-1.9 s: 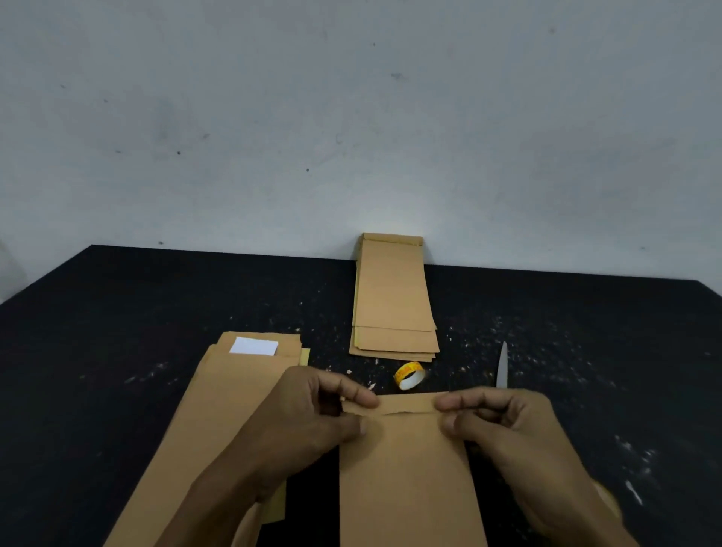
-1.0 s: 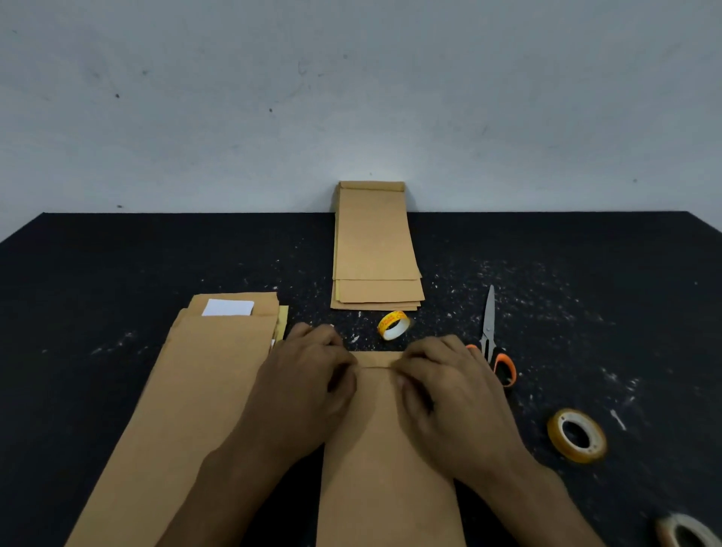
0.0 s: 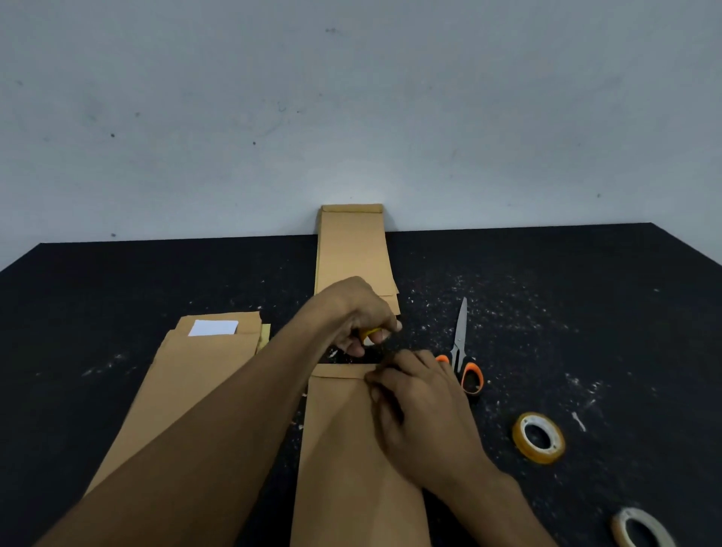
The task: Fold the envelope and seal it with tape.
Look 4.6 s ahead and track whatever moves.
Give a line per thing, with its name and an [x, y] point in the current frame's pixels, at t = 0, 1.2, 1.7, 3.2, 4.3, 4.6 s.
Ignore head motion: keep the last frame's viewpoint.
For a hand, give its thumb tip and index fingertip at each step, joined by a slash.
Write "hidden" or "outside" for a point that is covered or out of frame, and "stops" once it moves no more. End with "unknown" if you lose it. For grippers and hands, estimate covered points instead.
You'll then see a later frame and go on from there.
small yellow tape roll: [371, 335] [353, 362] [355, 353] [362, 395] [297, 381] [257, 403]
orange and black scissors: [458, 353] [458, 353] [458, 353] [458, 349] [389, 366] [372, 422]
left hand: [398, 321]/[386, 330] [356, 351]/[358, 319] [347, 352]/[350, 309] [363, 368]/[347, 270] [307, 357]/[299, 245] [271, 377]/[296, 269]
right hand: [376, 390]/[367, 385] [361, 377]/[360, 357] [357, 361]/[353, 368] [435, 351]/[453, 354] [396, 405]/[382, 367] [389, 472]/[367, 430]

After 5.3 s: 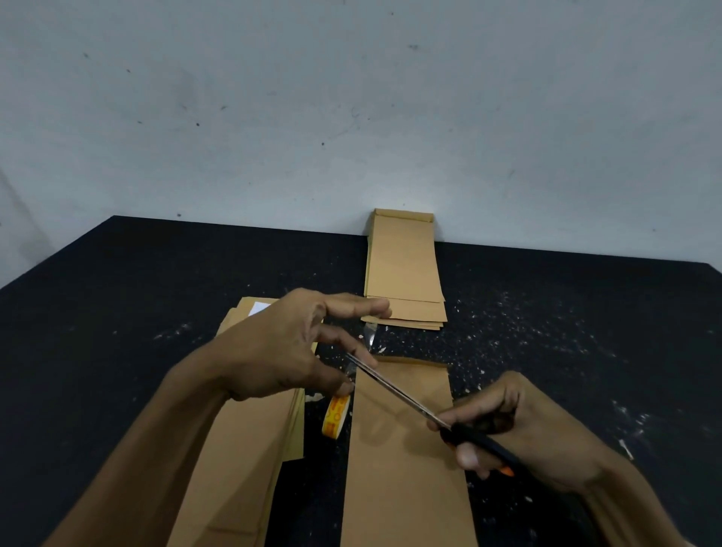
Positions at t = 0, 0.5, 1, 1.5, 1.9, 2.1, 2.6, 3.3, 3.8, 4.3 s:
small yellow tape roll: [335, 415] [353, 374] [381, 380] [405, 394] [419, 331] [435, 326] [419, 326] [422, 335] stops
orange and black scissors: [440, 423] [476, 377] [485, 366] [482, 376] stops
strip of clear tape: [369, 335] [357, 282] [380, 288] [406, 301] hidden hidden hidden hidden hidden [428, 264]
left hand: [351, 389]/[394, 307] [359, 357]/[374, 251] [383, 363]/[390, 259] [420, 370]/[425, 270] [429, 311]/[398, 241] [453, 343]/[414, 302] [423, 329]/[411, 326] [434, 334]/[417, 329] [423, 294]/[424, 262] [396, 240]/[420, 221]
right hand: [447, 468]/[428, 430] [462, 391]/[478, 376] [468, 383]/[496, 371] [408, 351]/[401, 360] [430, 300]/[428, 295] [443, 293]/[442, 291] [434, 318]/[432, 323] [435, 331]/[453, 329] [446, 311]/[446, 308] [440, 279]/[437, 282]

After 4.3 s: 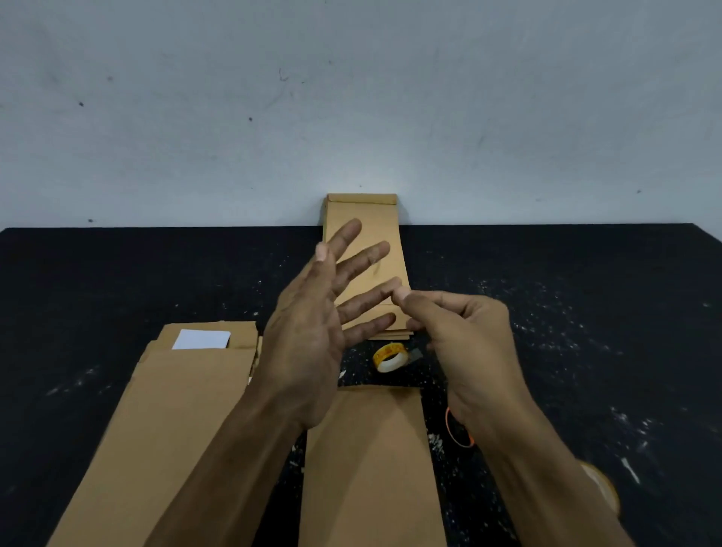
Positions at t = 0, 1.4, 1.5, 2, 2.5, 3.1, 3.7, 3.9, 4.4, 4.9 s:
brown paper envelope: [371, 471] [371, 471] [371, 471] [371, 471] [371, 471] [380, 493] [381, 498] [380, 500] stops
strip of clear tape: [381, 274] [415, 254] [413, 252] [387, 270] [369, 333] [359, 398] [354, 400] [357, 390] [370, 405] [371, 407]
left hand: [330, 251]/[367, 218] [354, 281]/[356, 236] [331, 259]/[357, 252] [345, 271]/[362, 282] [331, 323]/[341, 339] [330, 390]/[333, 405] [324, 393]/[327, 404] [327, 381]/[334, 392] [344, 391]/[345, 404] [349, 394]/[347, 404]
right hand: [400, 288]/[396, 294] [438, 256]/[435, 266] [439, 253]/[436, 261] [423, 267]/[418, 274] [396, 328]/[395, 343] [384, 390]/[390, 410] [384, 390]/[385, 404] [387, 392]/[388, 405] [395, 398]/[397, 418] [393, 398]/[397, 416]

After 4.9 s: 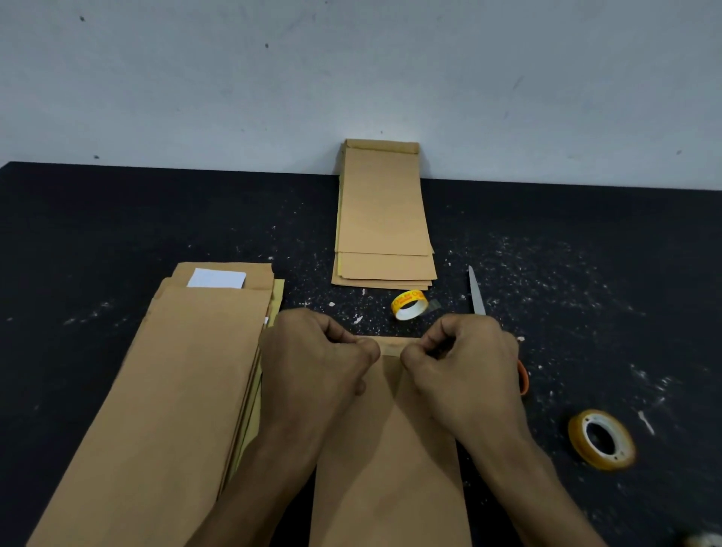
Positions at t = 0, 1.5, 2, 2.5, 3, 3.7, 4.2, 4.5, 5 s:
brown paper envelope: [389, 445] [388, 449] [385, 467] [387, 474] [388, 470] [377, 325] [387, 208] [382, 196] [383, 187]
strip of clear tape: [389, 350] [379, 353] [378, 353] [383, 354] [376, 353] [373, 196] hidden hidden hidden
left hand: [368, 337]/[366, 345] [355, 345]/[344, 349] [341, 346]/[336, 350] [343, 345]/[335, 342] [346, 347]/[348, 337] [293, 201]/[317, 204] [350, 198]/[353, 202] [349, 189]/[347, 188] [346, 186]/[337, 179]
right hand: [411, 343]/[415, 359] [412, 350]/[414, 366] [412, 353]/[423, 358] [425, 360]/[429, 356] [428, 353]/[428, 352] [428, 321]/[428, 326] [423, 207]/[422, 213] [414, 196]/[417, 199] [418, 198]/[421, 195]

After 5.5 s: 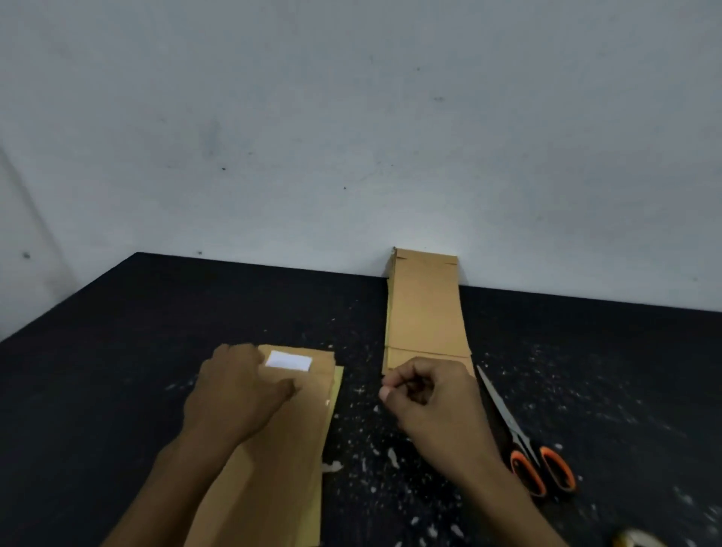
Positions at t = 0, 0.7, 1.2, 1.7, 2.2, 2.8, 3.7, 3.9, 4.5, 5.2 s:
brown paper envelope: [269, 462] [239, 473] [265, 487] [303, 511] [424, 505] [453, 543] outside outside outside outside
white paper slip: [289, 361] [303, 344] [355, 333] hidden hidden hidden hidden hidden hidden hidden
left hand: [297, 380]/[264, 364] [257, 371]/[263, 371] [312, 314]/[335, 333] [350, 310]/[376, 340] [387, 390]/[390, 363] [375, 443]/[419, 456] [416, 465]/[418, 460] [421, 441]/[419, 452] [492, 395]/[461, 405] [457, 389]/[477, 396]
right hand: [381, 387]/[382, 395] [350, 402]/[350, 394] [356, 371]/[360, 324] [363, 420]/[376, 375] [452, 420]/[456, 363] [499, 471]/[473, 463] [463, 491]/[443, 473] [458, 489]/[440, 471] [464, 484]/[443, 473] [465, 484]/[443, 471]

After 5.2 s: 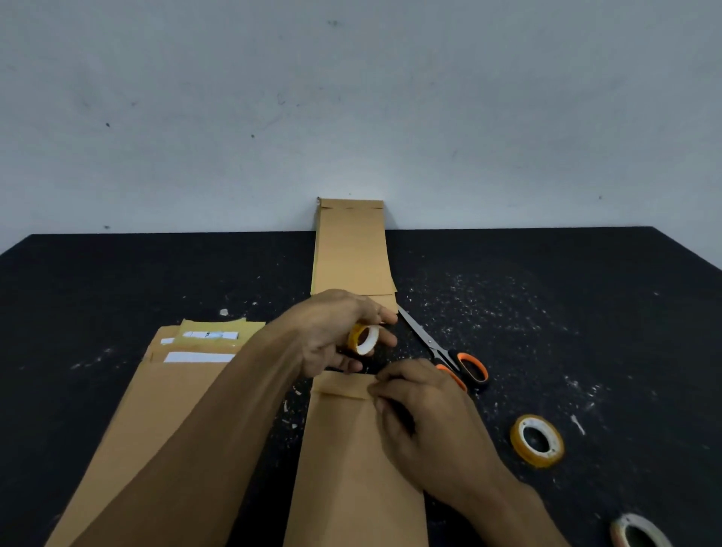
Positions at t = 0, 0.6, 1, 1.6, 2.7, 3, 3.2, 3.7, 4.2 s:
small yellow tape roll: [363, 338] [351, 377] [353, 356] [339, 361] [372, 413] [364, 413] [344, 394] [253, 387] [255, 414]
orange and black scissors: [442, 353] [442, 353] [442, 353] [442, 353] [445, 358] [450, 343] [409, 329] [376, 403] [377, 421]
left hand: [375, 319]/[396, 323] [352, 358]/[363, 325] [350, 353]/[353, 302] [333, 336]/[307, 265] [368, 377]/[352, 277] [362, 376]/[349, 271] [343, 360]/[329, 257] [271, 352]/[297, 243] [275, 382]/[312, 275]
right hand: [383, 401]/[366, 395] [365, 392]/[361, 359] [351, 371]/[336, 376] [344, 373]/[326, 384] [436, 367]/[455, 361] [452, 356]/[449, 344] [400, 362]/[405, 325] [383, 456]/[362, 414] [384, 470]/[366, 429]

